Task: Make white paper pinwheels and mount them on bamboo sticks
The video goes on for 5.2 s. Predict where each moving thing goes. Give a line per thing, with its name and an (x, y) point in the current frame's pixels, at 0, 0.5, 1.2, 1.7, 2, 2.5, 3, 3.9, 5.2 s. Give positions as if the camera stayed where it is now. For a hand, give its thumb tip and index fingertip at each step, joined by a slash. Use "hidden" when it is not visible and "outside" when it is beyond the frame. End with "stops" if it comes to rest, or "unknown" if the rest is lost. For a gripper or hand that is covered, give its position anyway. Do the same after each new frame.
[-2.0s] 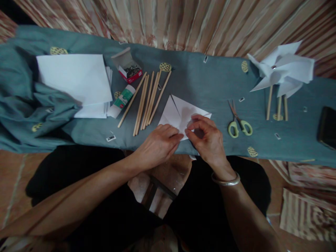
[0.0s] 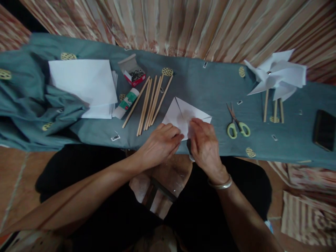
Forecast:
left hand: (180, 143)/(180, 141) (174, 135)/(181, 134) (184, 151)/(187, 147) (169, 141)/(173, 139) (169, 143)/(173, 139) (177, 148)/(179, 144) (180, 148)/(186, 140) (180, 144)/(184, 140) (178, 145)/(181, 144)
right hand: (194, 134)/(186, 122) (209, 121)/(212, 108) (215, 132)/(214, 119) (204, 147)/(201, 125) (196, 148)/(200, 125) (194, 143)/(197, 122) (190, 131)/(194, 113) (196, 134)/(186, 126) (195, 134)/(186, 127)

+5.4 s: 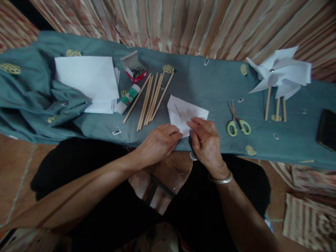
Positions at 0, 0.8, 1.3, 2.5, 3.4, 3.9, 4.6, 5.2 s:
white folded paper pinwheel head: (185, 121) (185, 121) (185, 121) (186, 121) (193, 126) (192, 128) stops
left hand: (178, 140)/(181, 140) (177, 141)/(180, 139) (175, 141)/(178, 141) (177, 140)/(179, 139) (173, 124)/(179, 125) (185, 148)/(186, 145) (180, 146)/(181, 144) (181, 148)/(180, 147)
right hand: (194, 130)/(185, 124) (190, 132)/(182, 125) (184, 133)/(180, 127) (204, 114)/(195, 106) (210, 131)/(209, 124) (210, 136)/(210, 127) (215, 141)/(206, 137) (201, 141)/(198, 140)

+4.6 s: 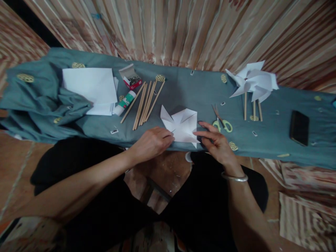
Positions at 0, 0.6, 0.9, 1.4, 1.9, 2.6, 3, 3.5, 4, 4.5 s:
left hand: (171, 142)/(172, 142) (171, 144)/(171, 144) (171, 142)/(171, 143) (172, 143)/(172, 143) (175, 145)/(184, 139) (175, 145)/(182, 141) (175, 145)/(181, 142) (175, 146)/(180, 142) stops
right hand: (201, 138)/(193, 135) (188, 138)/(185, 136) (195, 137)/(190, 133) (189, 135)/(189, 135) (183, 133)/(182, 133) (184, 133)/(183, 133) (183, 132)/(179, 129) (183, 133)/(177, 129) (183, 135)/(177, 129) (181, 136)/(175, 127)

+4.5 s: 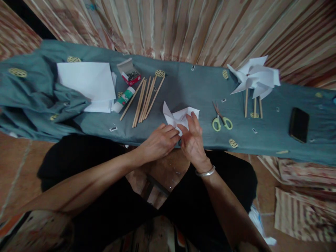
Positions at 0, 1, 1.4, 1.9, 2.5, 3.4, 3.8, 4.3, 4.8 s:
left hand: (176, 143)/(178, 140) (177, 142)/(178, 140) (177, 141)/(179, 140) (171, 130)/(173, 130) (179, 147)/(180, 138) (172, 142)/(175, 140) (173, 140)/(174, 140) (173, 141)/(180, 137) (173, 140)/(182, 134)
right hand: (181, 134)/(175, 125) (182, 131)/(176, 125) (195, 119)/(191, 107) (203, 119)/(201, 111) (206, 121)/(203, 117) (197, 133)/(187, 131) (196, 134)/(186, 128) (189, 136)/(187, 137) (186, 130)/(185, 131)

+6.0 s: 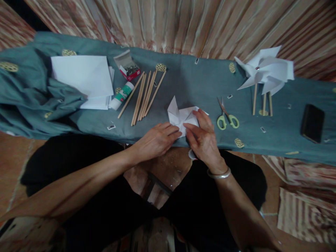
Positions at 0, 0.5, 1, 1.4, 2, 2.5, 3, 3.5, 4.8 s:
white folded paper pinwheel head: (184, 123) (184, 123) (184, 123) (183, 122) (181, 123) (179, 121) (180, 120) (179, 117) (173, 109)
left hand: (175, 141)/(180, 138) (174, 141)/(180, 138) (174, 141)/(180, 137) (173, 141)/(179, 137) (161, 119)/(168, 116) (152, 126)/(159, 124) (148, 133)/(152, 130) (157, 113)/(162, 117) (176, 112)/(174, 112)
right hand: (188, 131)/(181, 128) (187, 130)/(181, 127) (188, 132)/(179, 126) (186, 132)/(178, 125) (186, 131)/(180, 125) (186, 129)/(179, 124) (185, 134)/(179, 124) (188, 130)/(178, 119) (172, 131)/(174, 110)

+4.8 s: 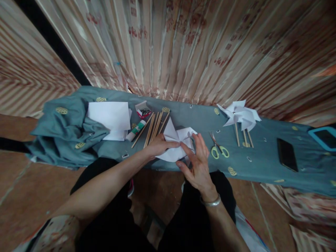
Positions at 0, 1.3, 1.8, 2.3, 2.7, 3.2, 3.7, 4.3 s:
white folded paper pinwheel head: (178, 143) (181, 146) (183, 147) (182, 147) (181, 147) (180, 146) (179, 146) (149, 117)
left hand: (181, 146)/(179, 144) (180, 150)/(179, 145) (181, 152)/(180, 148) (180, 153)/(179, 149) (179, 151)/(179, 147) (179, 148)/(178, 146) (178, 149)/(177, 146) (151, 120)/(147, 118)
right hand: (178, 160)/(180, 144) (187, 149)/(189, 138) (183, 150)/(188, 142) (182, 149)/(187, 142) (181, 149)/(187, 142) (180, 149)/(185, 142) (179, 150)/(184, 144) (185, 147)/(187, 145)

